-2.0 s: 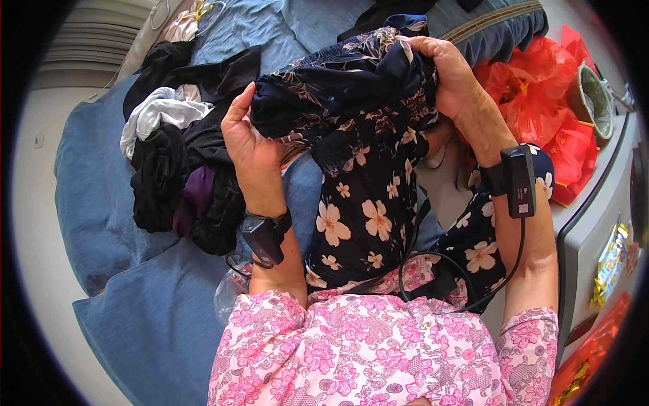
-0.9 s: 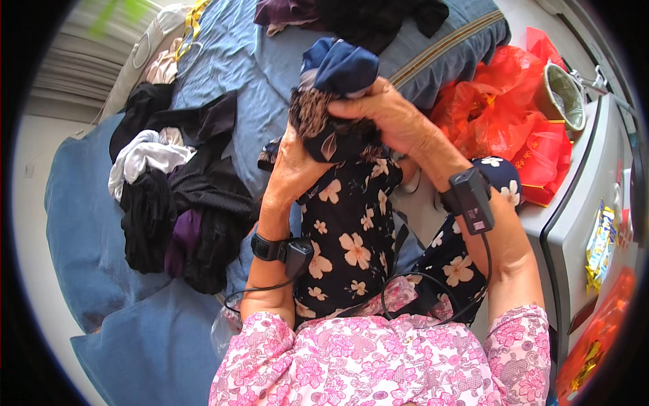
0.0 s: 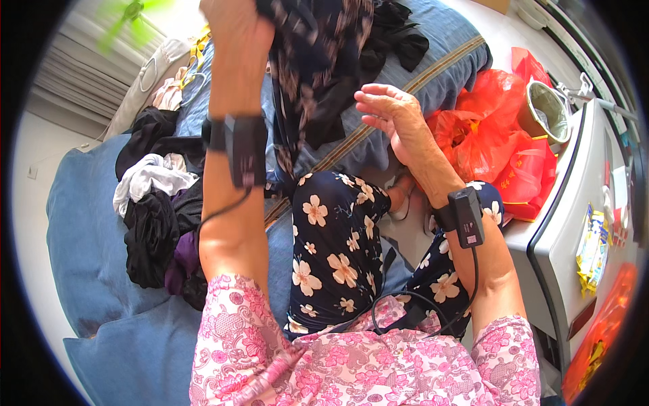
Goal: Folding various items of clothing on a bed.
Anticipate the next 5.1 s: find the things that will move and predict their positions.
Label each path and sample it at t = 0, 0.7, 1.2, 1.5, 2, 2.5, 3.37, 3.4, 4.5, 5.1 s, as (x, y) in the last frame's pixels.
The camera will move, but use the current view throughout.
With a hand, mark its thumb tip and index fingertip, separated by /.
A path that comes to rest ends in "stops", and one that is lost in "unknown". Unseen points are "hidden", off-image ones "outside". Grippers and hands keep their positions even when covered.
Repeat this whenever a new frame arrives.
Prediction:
large black garment: (152, 235) (152, 235) (154, 234) (180, 228) (239, 198) (303, 162) (267, 85) stops
purple garment with white label: (182, 262) (182, 262) (182, 262) (182, 262) (182, 262) (182, 262) (182, 262) (182, 262) (215, 222) (293, 176)
left hand: outside (259, 166)/(245, 155) (155, 232)/(151, 234) (156, 205)/(149, 207) (328, 166)/(304, 151) (311, 197)/(269, 155) (245, 93)/(229, 82) (241, 111)/(221, 100) (289, 145)/(286, 147) (277, 208)/(264, 187)
right hand: (370, 95)/(364, 91) (379, 105)/(370, 101) (361, 118)/(354, 114) (349, 123)/(341, 114) (332, 166)/(321, 152) (370, 123)/(359, 114) (379, 103)/(387, 91) (379, 103)/(387, 91) (315, 195)/(301, 145) (351, 121)/(344, 103)

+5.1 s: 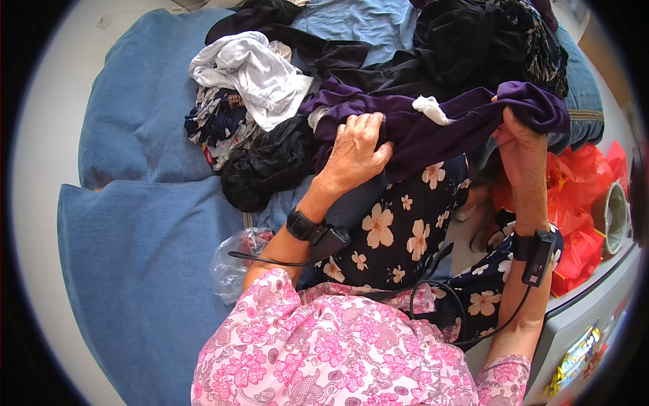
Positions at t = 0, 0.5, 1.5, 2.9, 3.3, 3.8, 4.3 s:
purple garment with white label: (431, 124) (438, 121) (430, 104) (458, 62) (424, 69) (413, 153) (413, 153)
crumpled black garment: (266, 164) (266, 164) (268, 165) (443, 102) (463, 103) (459, 46) (444, 41)
left hand: (381, 144)/(378, 118) (457, 109)/(459, 103) (301, 135)/(292, 128) (455, 128)/(437, 74) (421, 130)/(418, 92) outside (245, 66)/(238, 58)
right hand: (508, 111)/(507, 92) (447, 176)/(451, 134) (464, 116)/(473, 94) (465, 113)/(455, 105) (519, 114)/(501, 92) (507, 92)/(514, 81) (492, 97)/(493, 84)

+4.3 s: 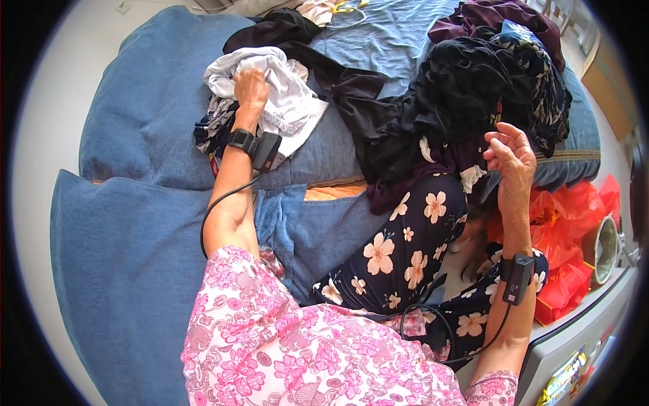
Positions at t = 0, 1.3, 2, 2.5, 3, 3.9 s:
white garment: (272, 93) (369, 113) (380, 105) (354, 181) (508, 90) (351, 62)
navy garment with white flowers: (213, 127) (213, 127) (213, 127) (213, 127) (213, 127) (244, 102)
left hand: (260, 81)/(254, 71) (454, 150)/(455, 131) (362, 114)/(366, 104) (360, 126)/(370, 123) (261, 96)/(240, 88) (341, 139)/(334, 126)
right hand: (497, 139)/(498, 126) (449, 161)/(453, 134) (500, 172)/(507, 103) (418, 143)/(427, 92) (559, 34)/(559, 15) (351, 115)/(352, 99)

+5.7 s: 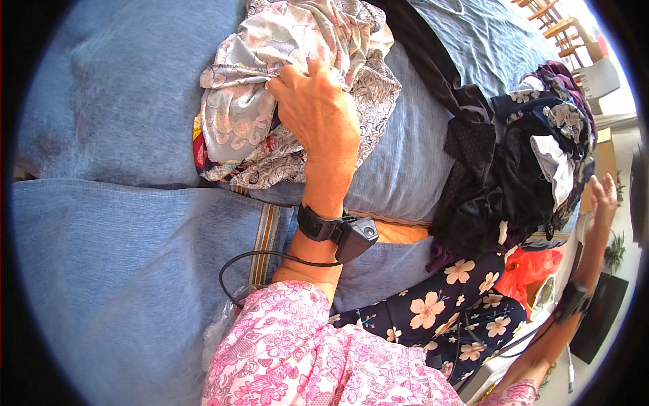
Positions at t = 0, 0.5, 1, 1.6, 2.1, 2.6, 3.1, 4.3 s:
pastel floral garment: (279, 76) (377, 136) (470, 144) (467, 168) (546, 143) (548, 135) stops
grey paisley shirt: (370, 112) (370, 112) (370, 112) (370, 112) (370, 112) (298, 81) (377, 110) (423, 167)
left hand: (320, 87)/(321, 62) (506, 234)/(517, 227) (490, 203)/(499, 135) (496, 219)/(505, 209) (408, 91)/(391, 78) (348, 88)/(340, 82) (509, 231)/(512, 221) (525, 261)/(545, 210)
right hand: (600, 181)/(606, 175) (500, 217)/(474, 188) (554, 213)/(554, 187) (474, 257)/(492, 203) (618, 184)/(610, 167) (572, 199)/(584, 183) (464, 213)/(489, 157) (554, 238)/(568, 201)

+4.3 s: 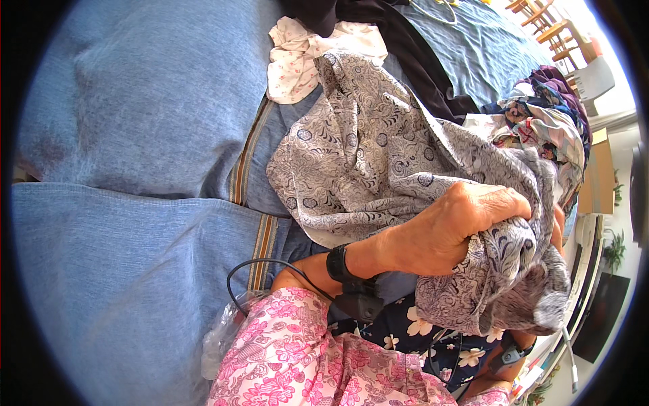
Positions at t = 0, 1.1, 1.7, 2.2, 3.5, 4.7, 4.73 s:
grey paisley shirt: (426, 178) (541, 158) stops
pale pink dotted garment: (309, 56) (309, 56) (332, 55) (384, 69) (443, 192) (530, 74) (530, 74)
dark brown-black trousers: (411, 51) (411, 51) (411, 51) (411, 51) (411, 51) (373, 6) (374, 4)
left hand: (526, 268)/(546, 218) (475, 153)/(468, 125) (359, 99)/(347, 85) (489, 182)/(491, 134) (484, 187)/(488, 167) (436, 125)/(438, 123) (433, 122)/(435, 120)
right hand: (554, 245)/(568, 209) (629, 175)/(628, 161) (510, 217)/(519, 175) (506, 163)/(467, 152) (468, 199)/(466, 180) (440, 103)/(438, 89) (442, 97)/(440, 86)

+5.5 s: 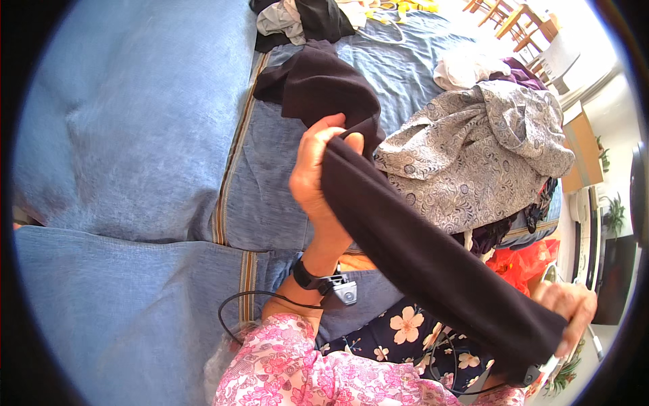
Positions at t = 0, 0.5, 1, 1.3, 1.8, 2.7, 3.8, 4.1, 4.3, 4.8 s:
grey paisley shirt: (477, 152) (477, 152) (477, 152) (477, 152) (477, 152) (477, 152) (477, 152) (477, 152) (521, 144) (512, 215)
dark brown-black trousers: (380, 203) (472, 273) (514, 267) (529, 264) (524, 244) (525, 257) (390, 162) stops
left hand: (360, 140)/(342, 129) (473, 370)/(478, 348) (527, 287)/(517, 258) (489, 276)/(511, 221) (416, 212)/(421, 199) (507, 280)/(529, 226) (406, 76)/(411, 57) (517, 152)/(520, 133) (520, 149)/(518, 139) (509, 304)/(519, 301)
right hand: (557, 345)/(558, 351) (466, 273)/(460, 240) (510, 260)/(513, 241) (542, 257)/(544, 244) (539, 245)/(538, 234) (521, 253)/(523, 225) (530, 245)/(524, 234) (529, 240)/(523, 231) (532, 236)/(525, 226) (524, 240)/(525, 220)

